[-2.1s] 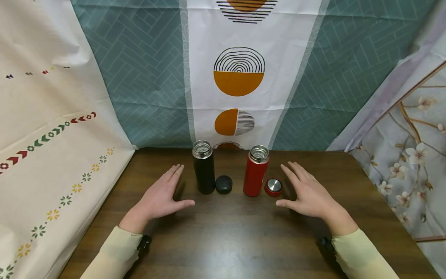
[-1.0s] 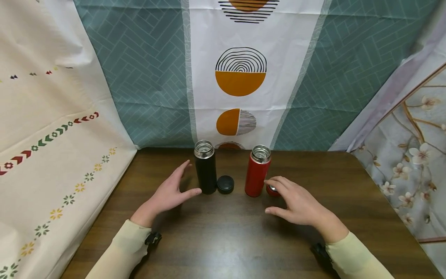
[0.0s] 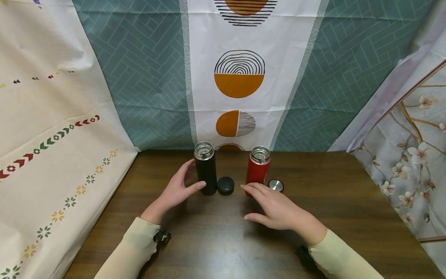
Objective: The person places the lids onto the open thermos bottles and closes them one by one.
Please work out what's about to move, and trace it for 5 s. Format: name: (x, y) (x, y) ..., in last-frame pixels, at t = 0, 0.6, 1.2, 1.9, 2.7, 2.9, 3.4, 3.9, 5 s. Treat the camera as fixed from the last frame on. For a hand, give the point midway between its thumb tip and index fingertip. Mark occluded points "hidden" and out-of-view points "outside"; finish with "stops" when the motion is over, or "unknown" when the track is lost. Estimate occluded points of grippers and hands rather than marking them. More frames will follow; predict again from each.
left hand: (198, 171) (199, 168) (201, 166) (203, 165) (204, 166) (206, 168) (206, 168) (206, 168) (206, 175)
right hand: (241, 202) (228, 196) (221, 191) (217, 186) (218, 185) (218, 185) (218, 185) (219, 186) (218, 194)

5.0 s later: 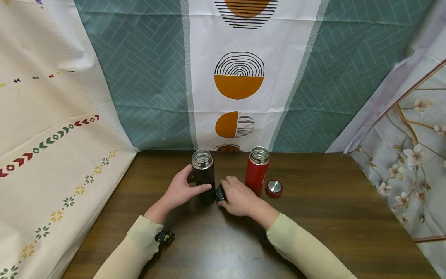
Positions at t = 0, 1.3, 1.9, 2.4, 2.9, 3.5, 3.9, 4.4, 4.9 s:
black thermos bottle: (204, 177) (218, 194) (227, 200) (233, 201) (235, 199) (235, 195) stops
black thermos lid: (222, 193) (242, 205) (253, 206) (259, 202) (265, 195) (270, 185) (267, 176) (259, 167) (248, 165)
left hand: (205, 176) (220, 194) (229, 200) (236, 201) (237, 198) (236, 196) stops
right hand: (217, 194) (234, 206) (245, 207) (252, 204) (256, 197) (261, 189) (258, 181) (249, 172) (239, 169)

